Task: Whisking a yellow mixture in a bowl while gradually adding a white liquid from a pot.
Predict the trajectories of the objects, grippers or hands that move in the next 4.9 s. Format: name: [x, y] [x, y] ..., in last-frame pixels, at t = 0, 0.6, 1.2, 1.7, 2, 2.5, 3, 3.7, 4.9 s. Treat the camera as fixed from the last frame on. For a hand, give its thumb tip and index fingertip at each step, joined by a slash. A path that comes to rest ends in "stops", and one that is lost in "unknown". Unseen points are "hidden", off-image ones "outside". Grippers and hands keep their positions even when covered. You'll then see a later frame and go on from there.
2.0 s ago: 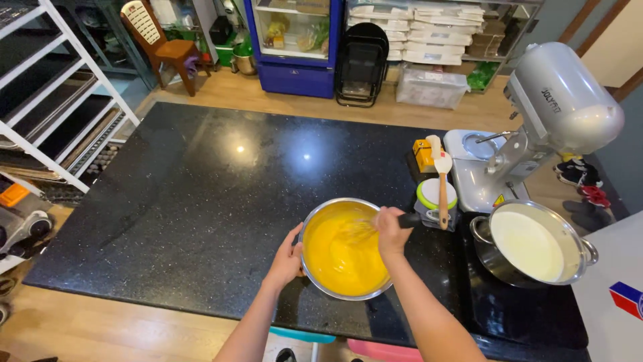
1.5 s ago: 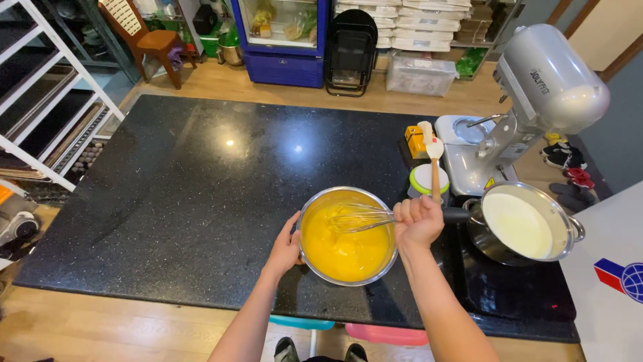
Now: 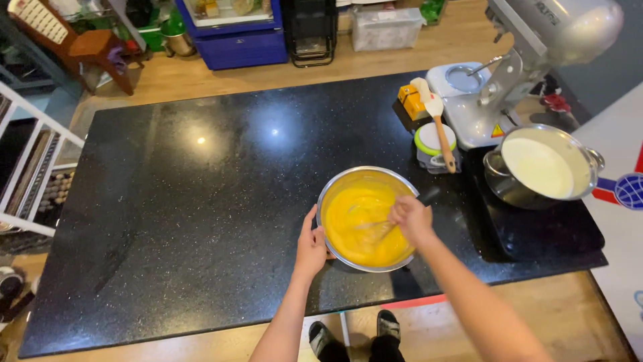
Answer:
wire whisk with black handle: [392, 221] [405, 225] [389, 227] [403, 230] stops
two-handled steel pot of white liquid: [541, 168] [541, 168] [541, 168] [541, 168] [541, 168] [547, 166] [562, 164] [560, 162] [595, 171]
left hand: [321, 228]/[316, 207] [322, 235]/[317, 214] [327, 240]/[321, 220] [334, 224]/[317, 217] [476, 178]/[468, 166] [499, 172]/[496, 179] [500, 168]/[500, 177] [491, 159]/[493, 171] [412, 232]/[415, 230]
right hand: [403, 193]/[411, 206] [413, 198]/[420, 208] [407, 209]/[401, 223] [499, 215]/[499, 217] [615, 172]/[613, 174] [589, 150]/[577, 148] [614, 153]/[599, 150] [615, 160]/[600, 157] [535, 203]/[534, 203]

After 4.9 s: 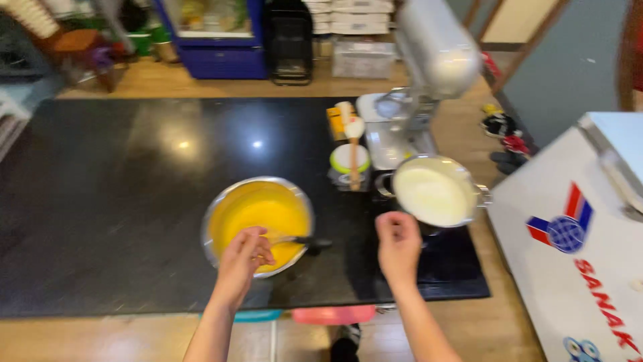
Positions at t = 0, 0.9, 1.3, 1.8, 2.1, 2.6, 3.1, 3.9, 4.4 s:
left hand: [259, 236]/[270, 235] outside outside outside outside outside outside outside outside
right hand: [382, 219]/[384, 219] outside outside outside outside outside outside outside outside

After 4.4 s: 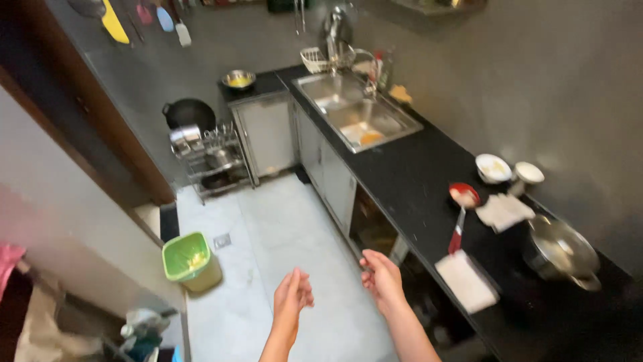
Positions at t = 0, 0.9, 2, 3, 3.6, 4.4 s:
shiny steel mixing bowl: hidden hidden outside outside [300, 30] [320, 67]
flexible chrome faucet spout: [357, 52] [357, 52] [357, 52] [357, 52] [344, 43] [329, 22]
left hand: [294, 271]/[306, 279] [278, 67]/[290, 75] outside outside [286, 35]/[285, 36] [305, 65]/[303, 65]
right hand: [367, 254]/[363, 253] [319, 80]/[319, 82] outside outside [318, 40]/[326, 35] [349, 81]/[356, 77]

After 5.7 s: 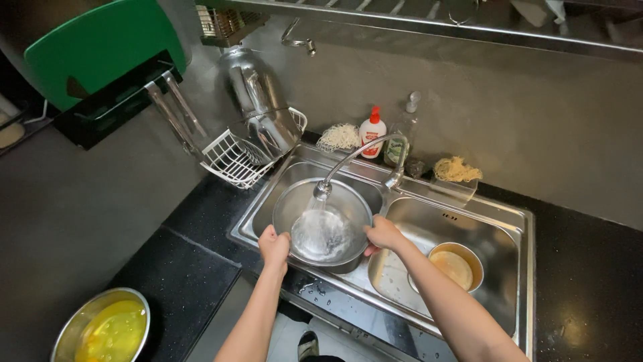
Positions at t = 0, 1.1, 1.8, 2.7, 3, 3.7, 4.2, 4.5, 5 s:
shiny steel mixing bowl: [323, 223] [374, 264] [364, 260] stops
left hand: [287, 236]/[282, 238] [334, 274]/[335, 266] [318, 252]/[315, 262] [319, 244]/[319, 229] [316, 244]/[318, 231] [314, 242]/[313, 227] [317, 243]/[317, 226] stops
right hand: [365, 227]/[370, 224] [423, 279]/[427, 278] [412, 273]/[418, 275] [410, 273]/[419, 271] [411, 273]/[421, 272] [407, 273]/[420, 271] stops

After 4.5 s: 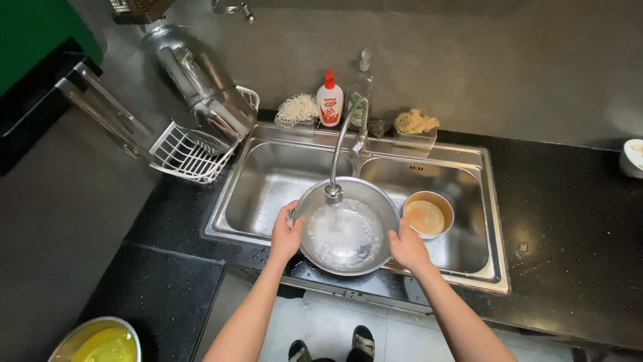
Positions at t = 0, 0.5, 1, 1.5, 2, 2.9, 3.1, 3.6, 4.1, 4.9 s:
shiny steel mixing bowl: [347, 226] [346, 226] [346, 225] [347, 226] [348, 224] [349, 229] [347, 232] [352, 228] [432, 241] outside
flexible chrome faucet spout: [341, 137] [341, 137] [341, 137] [341, 137] [341, 137] [339, 134] [320, 124] [318, 129] [318, 129] hidden
left hand: [302, 221]/[297, 204] [303, 220]/[298, 203] [302, 221]/[298, 204] [302, 221]/[297, 203] [304, 220]/[298, 201] [305, 225]/[298, 208] [307, 223]/[299, 206] [330, 261]/[332, 255] [404, 279]/[403, 271] outside
right hand: [391, 232]/[400, 226] [392, 231]/[399, 225] [393, 231]/[398, 226] [393, 231]/[400, 228] [385, 187]/[391, 185] [327, 174]/[324, 165] [299, 153]/[303, 148] [370, 173]/[374, 171] [500, 259]/[480, 258] outside

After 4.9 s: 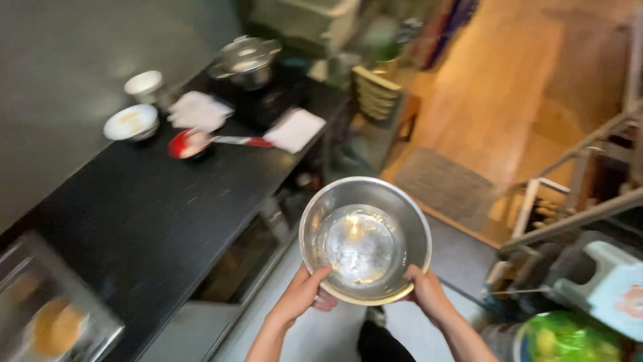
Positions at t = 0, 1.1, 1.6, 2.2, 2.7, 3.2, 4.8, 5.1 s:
shiny steel mixing bowl: [365, 240] [599, 24] outside outside outside outside outside hidden
left hand: [324, 268]/[330, 265] outside/[558, 9] outside outside outside outside outside outside
right hand: [406, 274]/[394, 274] [601, 62]/[593, 66] [637, 0]/[631, 5] outside outside outside outside outside

